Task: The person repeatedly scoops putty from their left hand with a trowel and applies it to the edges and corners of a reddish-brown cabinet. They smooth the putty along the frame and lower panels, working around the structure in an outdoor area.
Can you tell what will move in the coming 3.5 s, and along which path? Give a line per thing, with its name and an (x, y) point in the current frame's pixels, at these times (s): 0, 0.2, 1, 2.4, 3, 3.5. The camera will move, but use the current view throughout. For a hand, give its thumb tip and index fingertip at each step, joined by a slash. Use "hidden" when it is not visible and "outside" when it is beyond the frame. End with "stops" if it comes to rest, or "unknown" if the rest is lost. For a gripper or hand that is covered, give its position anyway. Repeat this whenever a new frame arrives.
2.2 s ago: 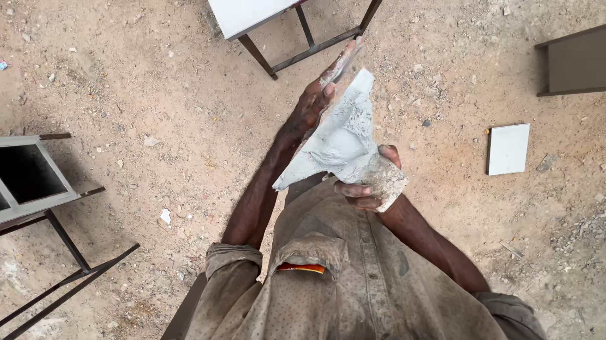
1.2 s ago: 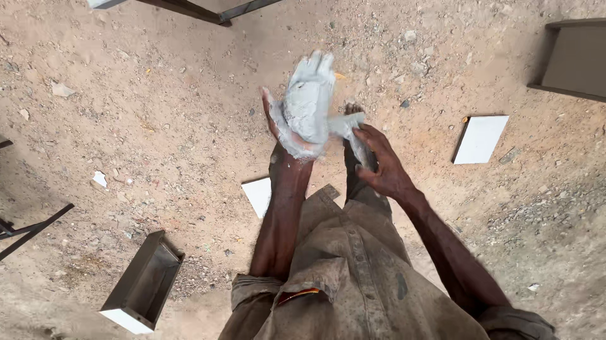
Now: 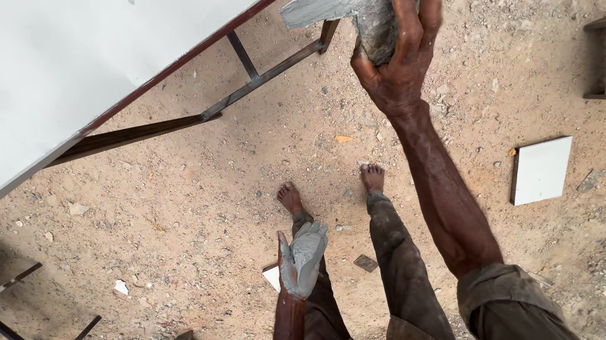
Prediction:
putty-coated T-shaped trowel: (365, 14) (362, 9) (320, 25) (330, 20) (325, 207) (396, 83)
lump of grey putty: (307, 250) (304, 246) (306, 243) (308, 233) (300, 172) (272, 215)
left hand: (279, 235)/(308, 223) (277, 230)/(307, 219) (280, 230)/(307, 218) (278, 217)/(305, 200) (249, 186)/(298, 145) (224, 206)/(272, 171)
right hand: (373, 45)/(401, 8) (356, 32)/outside (315, 48)/(346, 21) (324, 44)/(358, 8) (349, 247)/(337, 208) (397, 124)/(405, 81)

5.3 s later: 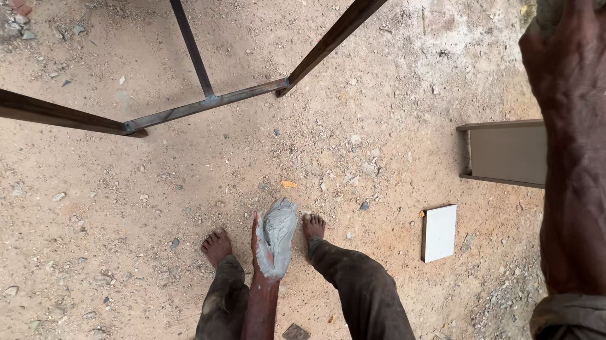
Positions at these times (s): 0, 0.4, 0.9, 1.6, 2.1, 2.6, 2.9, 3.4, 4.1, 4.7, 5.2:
putty-coated T-shaped trowel: (551, 11) (391, 187) (379, 175) (477, 99) (595, 8) (396, 216) (366, 219) (278, 93) (418, 229) (319, 75) (460, 82)
lump of grey putty: (278, 231) (299, 218) (283, 214) (280, 230) (286, 220) (328, 216) (300, 222) (262, 297) (326, 236) outside outside
left hand: (257, 214)/(278, 199) (247, 203)/(296, 176) (243, 219)/(275, 185) (252, 218)/(277, 200) (262, 205)/(284, 190) (284, 199)/(336, 167) (237, 222)/(292, 175) (225, 292)/(254, 264) (257, 225)/(314, 176) outside/(146, 321) outside/(180, 299)
right hand: (533, 32)/outside (430, 214)/(384, 188) (381, 207)/(383, 165) (410, 16)/outside (533, 38)/outside (401, 261)/(380, 219) (383, 253)/(370, 202) (318, 121)/(313, 91) (436, 244)/(394, 220) (304, 119)/(316, 77) (458, 103)/(467, 72)

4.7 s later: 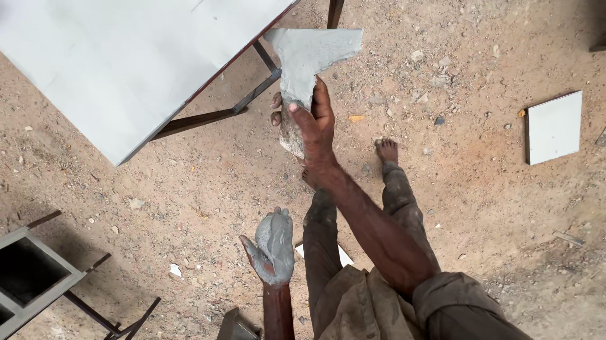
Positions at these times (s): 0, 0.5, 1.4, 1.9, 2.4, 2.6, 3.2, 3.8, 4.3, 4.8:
putty-coated T-shaped trowel: (300, 76) (421, 23) (502, 273) (503, 274) (483, 95) (524, 16) outside outside outside outside
lump of grey putty: (276, 241) (288, 230) (447, 248) (470, 250) (440, 90) (467, 37) outside (485, 16) (573, 33) (582, 29)
left hand: (239, 237)/(271, 212) (252, 228)/(281, 200) (380, 187)/(431, 132) (275, 193)/(404, 150) (374, 99)/(413, 33) (391, 76)/outside (443, 27)/outside (451, 44)/(441, 8) (528, 68)/(524, 37) (538, 65)/(533, 35)
right hand: (294, 105)/(304, 72) (414, 45)/(435, 4) (560, 248)/(468, 255) (560, 229)/(473, 266) (525, 145)/(509, 82) (579, 56)/(534, 3) outside outside outside outside

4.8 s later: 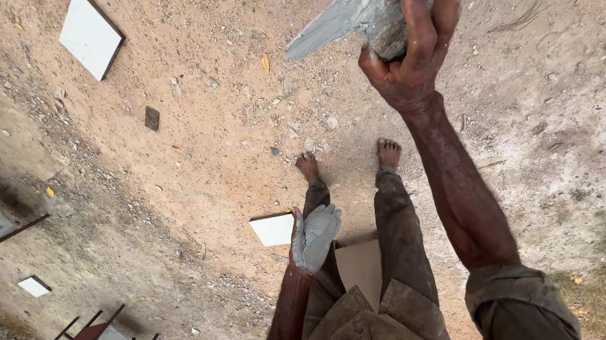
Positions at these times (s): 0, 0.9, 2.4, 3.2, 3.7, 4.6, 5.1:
putty-coated T-shaped trowel: (374, 19) outside outside (433, 144) (410, 144) (348, 129) (364, 207)
lump of grey putty: (319, 234) (326, 230) (333, 219) (314, 164) (300, 165) (259, 198) (289, 182)
left hand: (294, 212)/(323, 205) (303, 209)/(331, 202) (310, 196)/(338, 191) (257, 154)/(315, 115) (240, 157)/(299, 108) (218, 190)/(258, 156) (216, 175)/(287, 119)
right hand: (373, 38)/(407, 9) (405, 1)/outside (421, 2)/outside (459, 180)/(402, 147) (419, 179)/(418, 126) (355, 175)/(348, 110) (370, 251)/(358, 198)

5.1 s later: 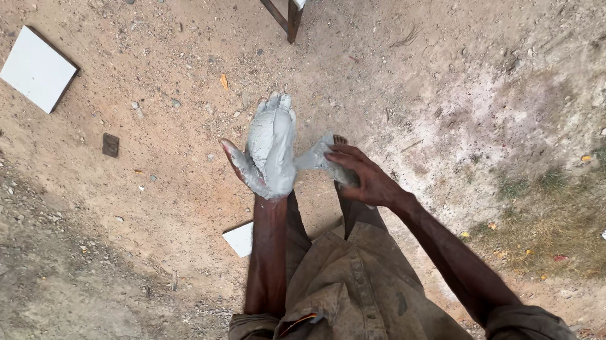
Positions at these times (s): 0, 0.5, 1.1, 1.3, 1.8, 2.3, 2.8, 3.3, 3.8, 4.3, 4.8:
putty-coated T-shaped trowel: (327, 161) (385, 26) (399, 21) outside (273, 124) (263, 162) (99, 151) outside hidden outside hidden
lump of grey putty: (272, 144) (272, 202) (260, 209) (276, 215) (268, 221) (114, 238) (30, 146) outside hidden hidden outside
left hand: (219, 141)/(263, 102) (236, 191)/(265, 167) (225, 198)/(257, 173) (240, 206)/(266, 182) (230, 221)/(249, 189) (36, 262)/(88, 188) outside outside outside unknown
right hand: (337, 193)/(321, 154) outside (420, 54)/(413, 8) (445, 7)/outside (319, 142)/(283, 128) (280, 175)/(263, 157) (94, 153)/(94, 137) outside unknown

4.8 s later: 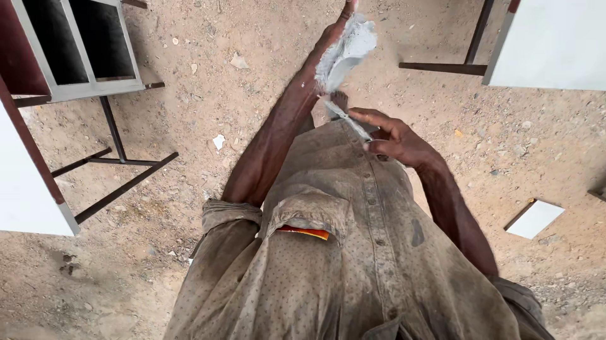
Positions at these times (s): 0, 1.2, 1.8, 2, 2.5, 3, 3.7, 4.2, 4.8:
putty-coated T-shaped trowel: (348, 121) (425, 78) (443, 68) (442, 68) (423, 67) (448, 48) (443, 49) (409, 51) outside
lump of grey putty: (350, 47) outside outside outside outside outside outside outside outside
left hand: (346, 6)/(364, 27) outside outside outside outside outside outside outside outside
right hand: (368, 147)/(356, 111) (399, 67)/(428, 84) (429, 58)/(439, 77) (427, 59)/(438, 78) (416, 55)/(425, 73) (435, 37)/(441, 57) (432, 38)/(441, 58) (393, 28)/(401, 53) outside

